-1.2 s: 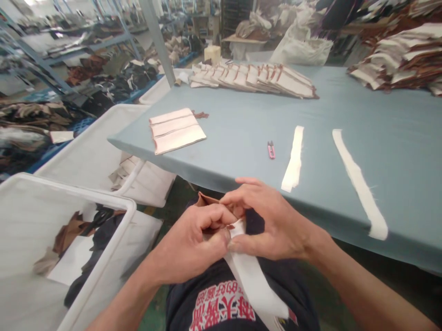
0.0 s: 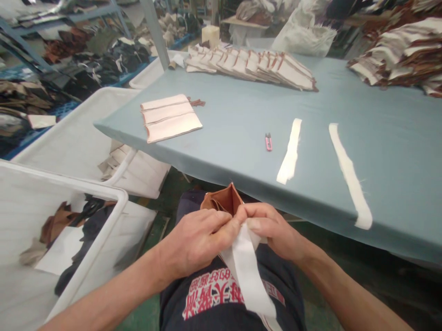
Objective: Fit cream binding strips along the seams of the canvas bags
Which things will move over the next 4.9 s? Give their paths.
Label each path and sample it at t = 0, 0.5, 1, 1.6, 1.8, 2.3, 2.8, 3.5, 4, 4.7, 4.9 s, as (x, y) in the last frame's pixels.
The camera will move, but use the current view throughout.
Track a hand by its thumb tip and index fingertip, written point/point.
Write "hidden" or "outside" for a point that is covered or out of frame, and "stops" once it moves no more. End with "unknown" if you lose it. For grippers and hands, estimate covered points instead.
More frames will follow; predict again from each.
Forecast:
cream canvas bag with brown lining: (229, 210) (226, 213) (233, 219) (246, 210) (249, 211) (250, 230) (248, 220) (254, 237) (243, 259) (253, 253) (249, 250)
left hand: (227, 233)/(246, 224) (226, 243)/(241, 232) (233, 248)/(221, 249) (255, 227)/(231, 248) (255, 230)/(230, 250) (258, 261)/(246, 274) (258, 238)/(233, 246) (220, 219)/(228, 226) (239, 234)/(243, 234) (240, 198)/(235, 214) (238, 198)/(236, 208)
right hand: (240, 224)/(244, 234) (243, 235)/(254, 243) (242, 241)/(252, 256) (255, 235)/(266, 247) (253, 227)/(281, 246) (281, 260)/(276, 275) (255, 244)/(287, 251) (277, 205)/(271, 211) (249, 223)/(260, 230) (247, 209)/(265, 217) (251, 207)/(263, 214)

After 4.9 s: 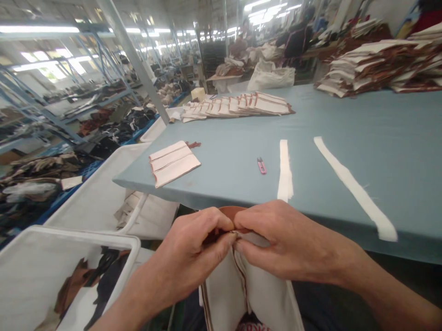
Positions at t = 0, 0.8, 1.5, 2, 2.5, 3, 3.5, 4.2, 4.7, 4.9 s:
cream canvas bag with brown lining: (245, 287) (257, 276) (250, 283) (236, 291) (225, 294) (204, 306) (226, 309) (239, 308) (237, 300) (229, 304)
left hand: (229, 234)/(229, 244) (233, 252)/(251, 243) (237, 261)/(236, 267) (200, 228)/(200, 260) (215, 254)/(210, 273) (213, 249)/(210, 267) (222, 261)/(229, 264) (231, 260)/(238, 272) (235, 261)/(232, 269) (234, 252)/(230, 267)
right hand: (244, 241)/(254, 247) (244, 234)/(263, 252) (263, 257)/(246, 268) (259, 226)/(280, 249) (239, 221)/(249, 236) (211, 255)/(226, 256) (225, 269)/(245, 266) (245, 257)/(256, 276) (256, 254)/(248, 269) (232, 255)/(257, 258)

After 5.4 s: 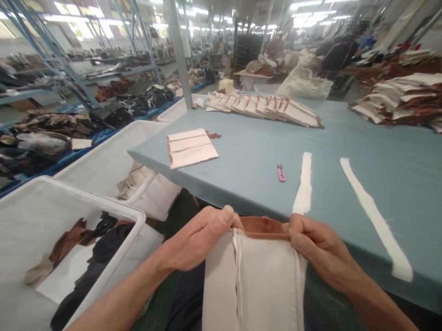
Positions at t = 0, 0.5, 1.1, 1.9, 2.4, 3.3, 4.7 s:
cream canvas bag with brown lining: (252, 276) (248, 289) (246, 294) (245, 285) (253, 246) (263, 247) (283, 236)
left hand: (232, 207)/(237, 248) (251, 253)/(240, 259) (257, 249)/(241, 258) (252, 230)/(235, 251) (250, 219)/(246, 238) (254, 218)/(257, 234) (279, 222)/(278, 235)
right hand: (290, 230)/(302, 250) (263, 225)/(275, 241) (247, 247)/(263, 244) (246, 222)/(248, 230) (250, 225)/(251, 230) (267, 228)/(259, 230) (302, 209)/(301, 207)

